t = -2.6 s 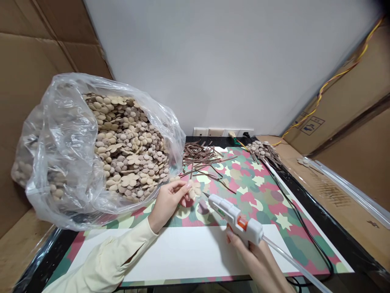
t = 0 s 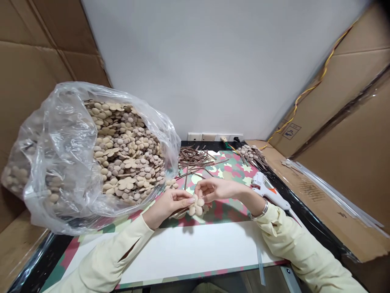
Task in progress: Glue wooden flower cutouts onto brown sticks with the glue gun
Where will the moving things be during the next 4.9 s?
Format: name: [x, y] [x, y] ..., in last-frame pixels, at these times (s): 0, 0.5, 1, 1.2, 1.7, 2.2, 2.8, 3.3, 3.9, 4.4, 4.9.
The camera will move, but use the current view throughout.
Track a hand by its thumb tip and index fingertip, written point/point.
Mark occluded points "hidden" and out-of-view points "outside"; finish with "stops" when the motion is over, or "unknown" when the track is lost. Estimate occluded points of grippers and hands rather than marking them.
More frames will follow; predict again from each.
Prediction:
wooden flower cutout: [196, 205] [201, 205] [200, 207] [200, 206] [201, 204] [201, 201] [204, 190] [203, 209] [194, 189] [193, 187] [188, 186]
thin brown stick: [182, 212] [189, 209] [191, 210] [192, 210] [193, 207] [193, 205] [198, 200] [201, 221] [198, 202] stops
left hand: [196, 200]/[199, 204] [198, 199]/[199, 202] [199, 202]/[201, 205] [198, 201]/[200, 204] [199, 199]/[198, 203] [199, 198]/[199, 199] [187, 187]/[186, 190] [202, 202]/[204, 209] [191, 188]/[193, 188] [190, 185]/[192, 186] [187, 184]/[183, 176]
right hand: [202, 203]/[198, 201] [200, 197]/[201, 202] [203, 198]/[199, 196] [201, 195]/[201, 194] [201, 190]/[203, 197] [201, 188]/[203, 194] [205, 188]/[206, 192] [203, 198]/[203, 202] [203, 209]/[194, 206] [196, 196]/[197, 205] [200, 205]/[199, 211]

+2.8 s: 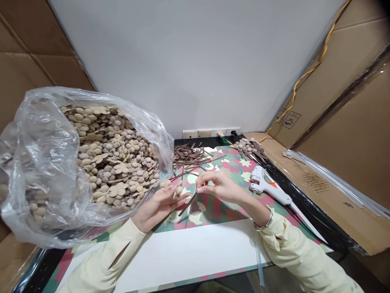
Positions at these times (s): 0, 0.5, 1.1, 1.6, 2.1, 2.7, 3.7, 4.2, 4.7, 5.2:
wooden flower cutout: [197, 192] [197, 212] [187, 191] [186, 189] [181, 188] [182, 190] [184, 191] [184, 192] [188, 197] [188, 199]
thin brown stick: [188, 204] [193, 226] [188, 207] [192, 206] [193, 205] [193, 205] [193, 206] [192, 206] [194, 209] [195, 211]
left hand: [179, 190]/[178, 193] [196, 205]/[198, 211] [183, 190]/[186, 190] [181, 187]/[186, 187] [179, 186]/[177, 177] [182, 191]/[183, 185] [184, 192]/[183, 189] [184, 192]/[183, 190] [187, 194]/[187, 193] [187, 195]/[187, 194]
right hand: [198, 190]/[200, 194] [197, 199]/[198, 204] [195, 213]/[187, 210] [189, 199]/[190, 207] [192, 208]/[193, 214] [192, 208]/[191, 214] [191, 208]/[192, 217] [194, 207]/[195, 215] [192, 202]/[190, 198] [194, 201]/[192, 202]

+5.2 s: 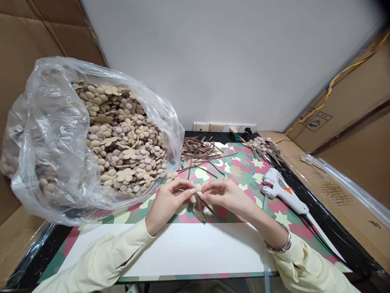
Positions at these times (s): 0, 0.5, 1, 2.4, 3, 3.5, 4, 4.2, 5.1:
wooden flower cutout: [196, 194] [196, 191] [195, 189] [195, 186] [196, 190] [195, 197] [196, 197] [196, 198] [200, 207]
thin brown stick: [203, 207] [202, 203] [200, 195] hidden [203, 206] [201, 215] [198, 216] [199, 217] [201, 226]
left hand: [196, 189]/[196, 188] [193, 187]/[193, 184] [191, 185]/[190, 182] [194, 186]/[198, 185] [195, 187]/[201, 191] [195, 191]/[195, 203] [195, 191]/[193, 202] [195, 192]/[193, 203] [200, 200]/[197, 212]
right hand: [203, 197]/[199, 197] [199, 194]/[202, 183] [199, 197]/[197, 191] [206, 194]/[196, 193] [203, 192]/[200, 200] [200, 199]/[199, 206] [202, 207]/[202, 211] [205, 206]/[204, 210] [204, 210]/[209, 215]

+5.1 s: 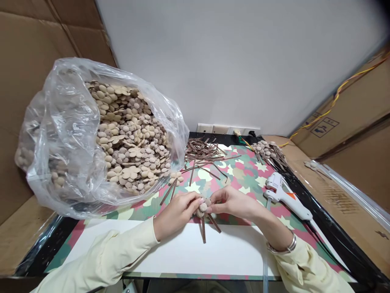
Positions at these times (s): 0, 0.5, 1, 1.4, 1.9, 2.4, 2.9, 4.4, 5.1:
wooden flower cutout: [203, 207] [205, 191] [205, 185] [203, 182] [200, 185] [206, 180] [204, 181] hidden hidden
thin brown stick: [204, 226] [203, 208] [199, 204] [196, 200] [194, 202] [199, 199] [199, 199] hidden hidden
wooden flower with brown sticks: [176, 177] [182, 177] [188, 177] [189, 177] [191, 181] [185, 176] [182, 173] stops
left hand: [203, 200]/[199, 212] [187, 182]/[183, 182] [186, 171]/[191, 173] [187, 174]/[190, 176] [191, 176]/[193, 179] [184, 173]/[186, 173] [199, 186]/[201, 188] [186, 175]/[186, 182] [193, 188]/[176, 207]
right hand: [207, 210]/[211, 215] [209, 195]/[212, 202] [209, 192]/[206, 192] [208, 188]/[208, 193] [203, 191]/[206, 198] [210, 188]/[208, 191] [209, 188]/[207, 190] unknown

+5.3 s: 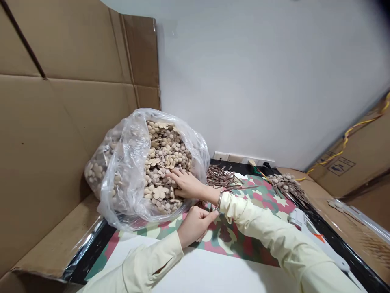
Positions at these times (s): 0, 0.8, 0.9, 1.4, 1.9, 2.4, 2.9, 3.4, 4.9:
white hot glue gun: [302, 223] [302, 223] [302, 223] [302, 223] [302, 223] [302, 223] [302, 226] [348, 240] [268, 250]
handful of wooden flower cutouts: hidden [221, 167] [243, 175] [270, 186] [268, 193] stops
left hand: [218, 210]/[204, 234] [208, 198]/[206, 215] [208, 197]/[207, 214] [210, 198]/[209, 214] [211, 198]/[212, 204] [233, 224]/[238, 229] [225, 214]/[229, 220] [222, 212]/[223, 215] [222, 214]/[222, 217]
right hand: [177, 189]/[166, 176] [225, 160]/[220, 159] [244, 167]/[239, 167] [266, 179]/[260, 175] [265, 182]/[257, 180] [225, 225]/[223, 216] [320, 246]/[310, 234] [329, 254]/[321, 258] [262, 264]/[264, 291]

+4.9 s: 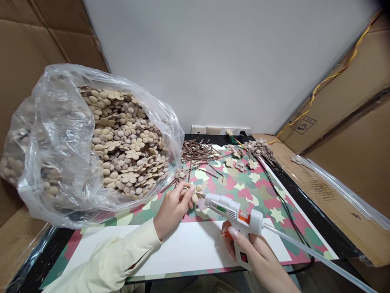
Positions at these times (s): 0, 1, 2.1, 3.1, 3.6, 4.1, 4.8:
white hot glue gun: [236, 214] [237, 215] [238, 216] [239, 218] [239, 220] [255, 208] [273, 195]
right hand: [231, 227]/[232, 248] [232, 230]/[237, 256] [232, 231]/[234, 249] [234, 234]/[236, 250] [233, 237]/[235, 249] unknown

